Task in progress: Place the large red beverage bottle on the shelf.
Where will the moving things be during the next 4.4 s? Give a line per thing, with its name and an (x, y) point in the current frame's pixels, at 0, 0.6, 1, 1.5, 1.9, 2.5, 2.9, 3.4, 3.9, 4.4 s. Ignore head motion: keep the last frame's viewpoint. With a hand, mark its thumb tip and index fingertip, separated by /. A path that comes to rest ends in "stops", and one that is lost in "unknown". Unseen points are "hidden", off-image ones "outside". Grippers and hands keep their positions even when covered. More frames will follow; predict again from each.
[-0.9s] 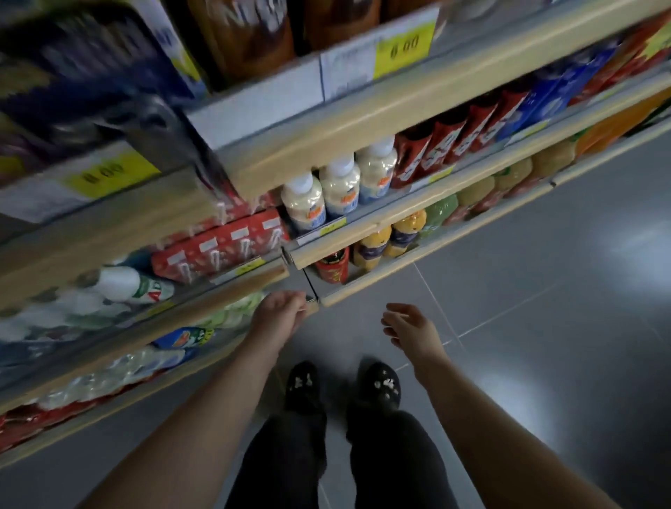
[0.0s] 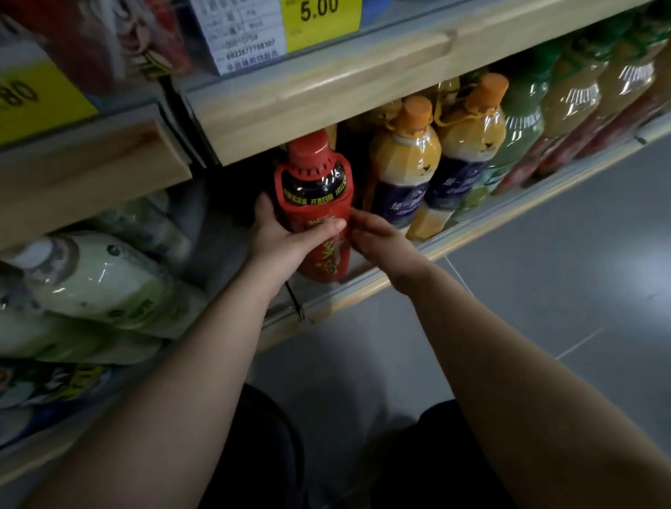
large red beverage bottle: (317, 213) (263, 223) (288, 264) (393, 323) hidden hidden hidden hidden hidden hidden
left hand: (342, 222)/(293, 183) (259, 203)/(221, 194) (280, 224)/(264, 235) (404, 294)/(360, 294) unknown
right hand: (352, 236)/(339, 213) (284, 269)/(297, 205) (300, 311)/(310, 259) (394, 360)/(410, 321) unknown

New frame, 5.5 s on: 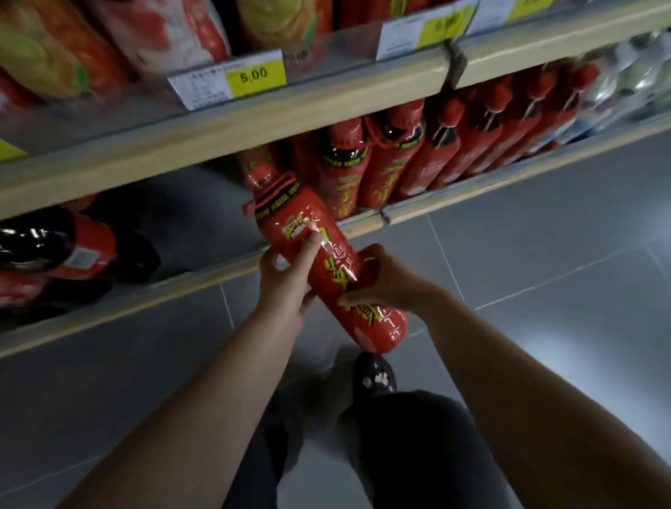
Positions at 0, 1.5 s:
large red beverage bottle: (328, 260) (283, 174)
left hand: (319, 232)/(292, 240) (296, 181)/(257, 160)
right hand: (339, 303)/(353, 259) (302, 217)/(303, 188)

